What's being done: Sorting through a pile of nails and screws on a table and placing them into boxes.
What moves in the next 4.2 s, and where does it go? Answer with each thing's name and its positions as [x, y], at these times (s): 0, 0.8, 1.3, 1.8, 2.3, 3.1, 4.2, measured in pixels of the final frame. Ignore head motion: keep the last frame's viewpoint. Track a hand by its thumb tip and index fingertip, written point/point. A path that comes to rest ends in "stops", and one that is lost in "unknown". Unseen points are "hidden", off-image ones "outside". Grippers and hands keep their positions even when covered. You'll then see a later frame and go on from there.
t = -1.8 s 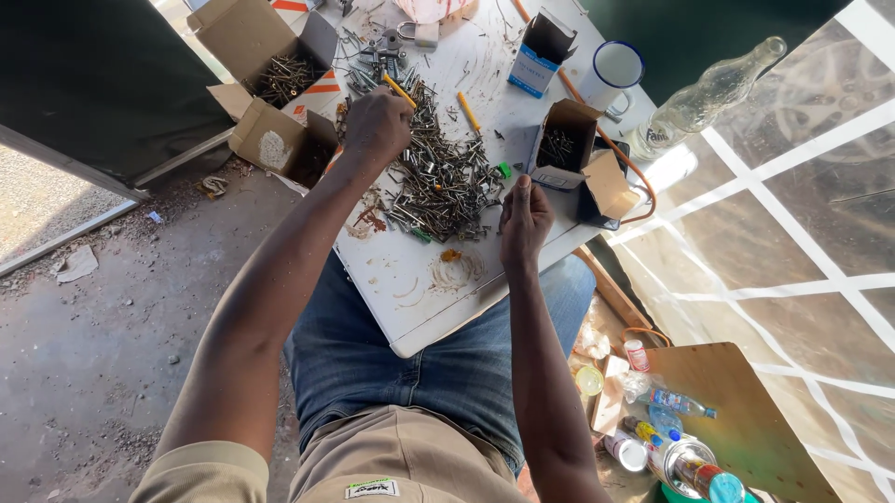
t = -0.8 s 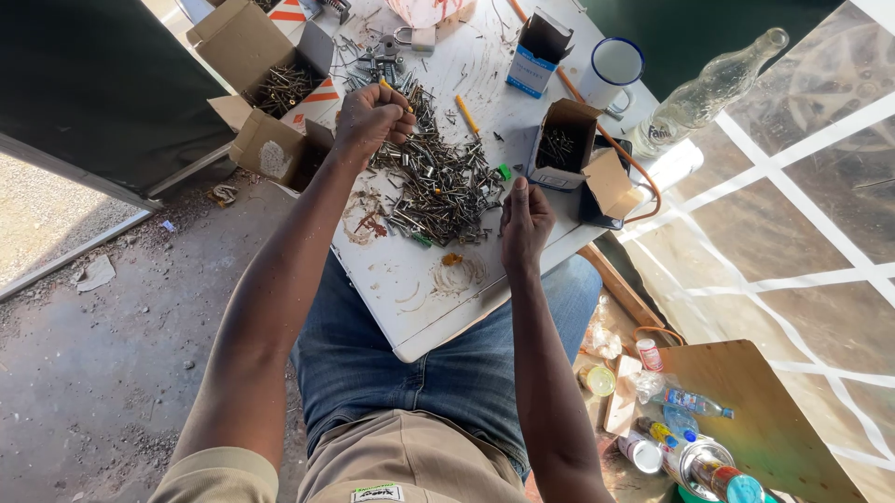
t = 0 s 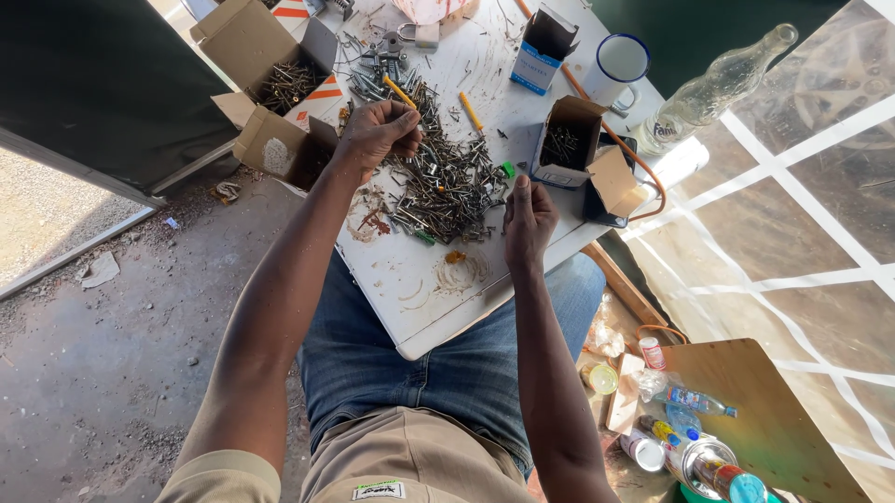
handful of small dark screws: hidden hidden hidden hidden hidden [371, 87] [382, 131]
left hand: [418, 114]/[419, 121] [382, 80]/[389, 97] [412, 127]/[407, 131] [441, 86]/[416, 95] [440, 104]/[434, 113] [366, 65]/[374, 61] [396, 109]/[398, 112]

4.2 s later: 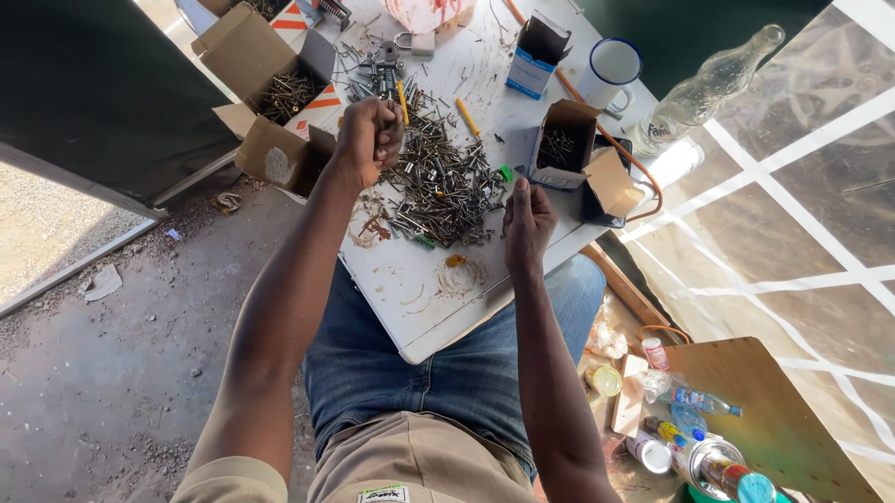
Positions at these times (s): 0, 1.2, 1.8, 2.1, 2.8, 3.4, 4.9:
left hand: [394, 116]/[396, 118] [393, 125]/[401, 128] [424, 134]/[427, 134] [397, 125]/[398, 138] [410, 154]/[412, 149] [398, 170]/[396, 171] [442, 198]/[448, 194]

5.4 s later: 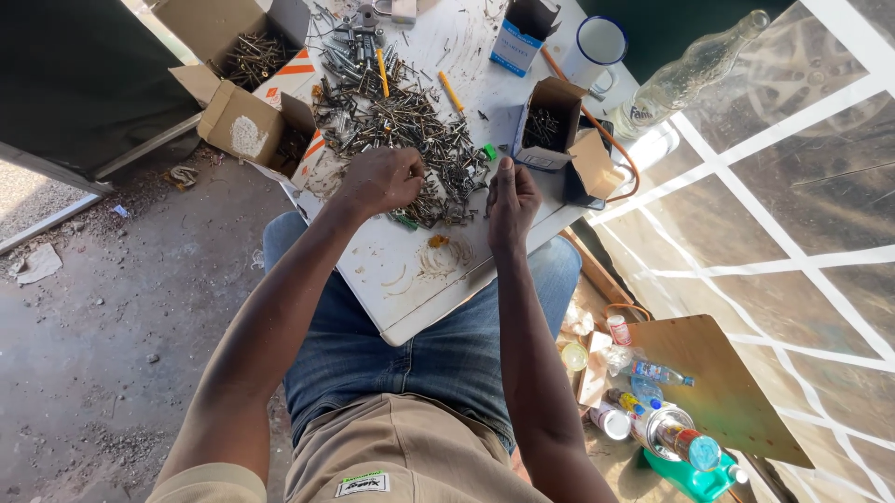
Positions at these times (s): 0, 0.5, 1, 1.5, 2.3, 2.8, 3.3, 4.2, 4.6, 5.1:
handful of small dark screws: hidden hidden hidden hidden [427, 234] [558, 93] hidden hidden hidden hidden
left hand: [421, 176]/[419, 175] [418, 182]/[424, 180] [398, 184]/[402, 179] [432, 206]/[438, 217] [330, 174]/[369, 170] [351, 206]/[378, 214] [352, 203]/[385, 216] [331, 203]/[364, 216] [336, 204]/[365, 219] [353, 204]/[369, 223]
right hand: [508, 158]/[493, 184] [440, 171]/[439, 177] [462, 191]/[451, 199] [443, 204]/[427, 215] [435, 205]/[413, 208] [540, 74]/[541, 89] [526, 78]/[531, 100] [418, 196]/[421, 195] [443, 185]/[439, 184] [433, 187]/[422, 171]

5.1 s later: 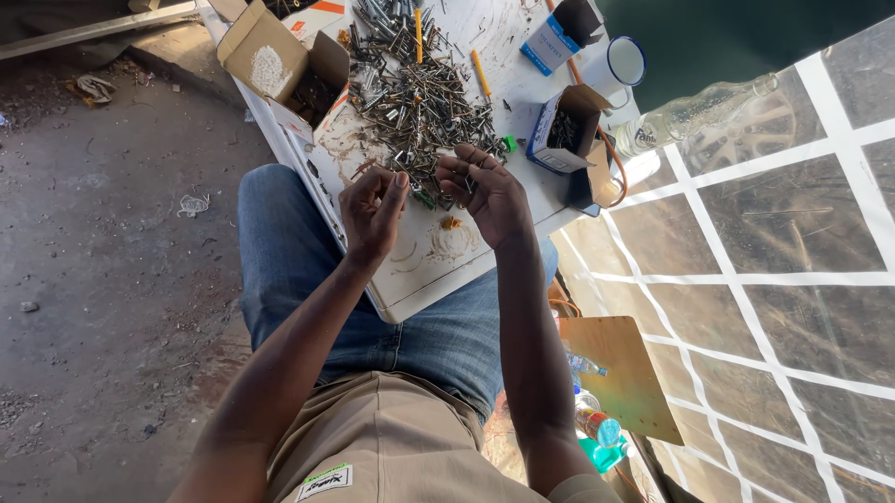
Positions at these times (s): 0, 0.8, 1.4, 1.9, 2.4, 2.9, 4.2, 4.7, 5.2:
handful of long nails: [467, 182] hidden hidden hidden hidden hidden hidden [487, 130] hidden
right hand: [471, 167]/[459, 149] [448, 183]/[452, 181] [485, 145]/[476, 133] [451, 173]/[448, 167] [436, 96]/[442, 99] [418, 98]/[413, 95] [425, 120]/[431, 115] [480, 98]/[482, 105] [439, 95]/[459, 108]

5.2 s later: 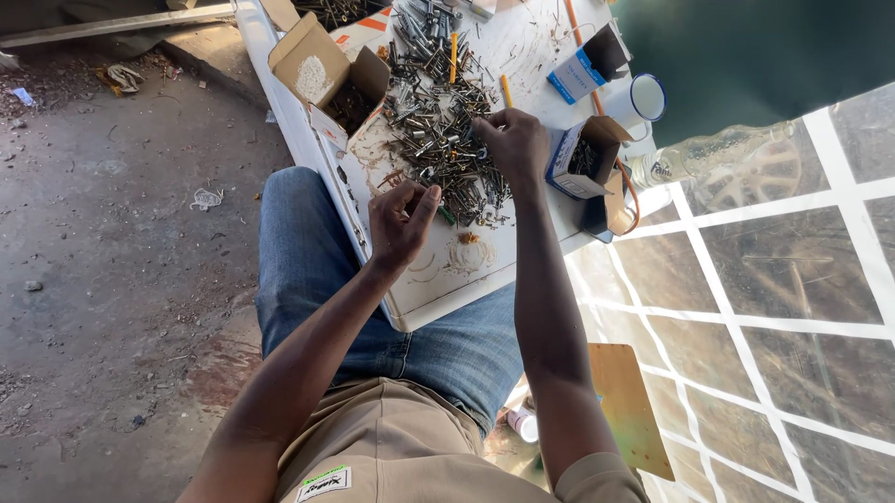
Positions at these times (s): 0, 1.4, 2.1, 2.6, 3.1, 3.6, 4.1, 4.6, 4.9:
handful of long nails: hidden [492, 112] [476, 97] [478, 98] [480, 98] [474, 72] [468, 47] outside outside
right hand: [470, 114]/[487, 128] [488, 83]/[488, 92] [479, 76]/[467, 82] [437, 105]/[434, 108] [479, 70]/[472, 76] [424, 56]/[435, 64] [468, 5]/[460, 21] outside outside

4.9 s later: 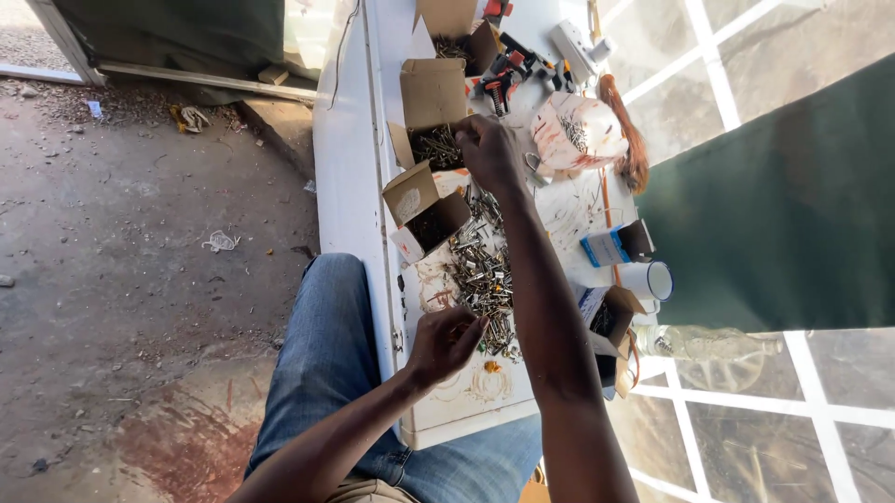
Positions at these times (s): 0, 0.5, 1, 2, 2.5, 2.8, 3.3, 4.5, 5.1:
yellow pencil-like stick: [510, 220] [510, 220] [510, 220] [510, 220] [510, 220] [510, 220] [510, 220] [503, 253] [508, 256]
left hand: [486, 320]/[480, 335] [487, 320]/[481, 337] [490, 319]/[479, 337] [496, 317]/[486, 333] [502, 319]/[490, 336] [500, 317]/[493, 319] [525, 311]/[524, 311] [510, 232]/[501, 242] [544, 226]/[540, 229]
right hand: [460, 134]/[454, 129] [450, 151]/[445, 137] [446, 149]/[443, 133] [471, 209]/[483, 182] [539, 295]/[544, 281] [567, 352]/[543, 346] [586, 363]/[558, 360] stops

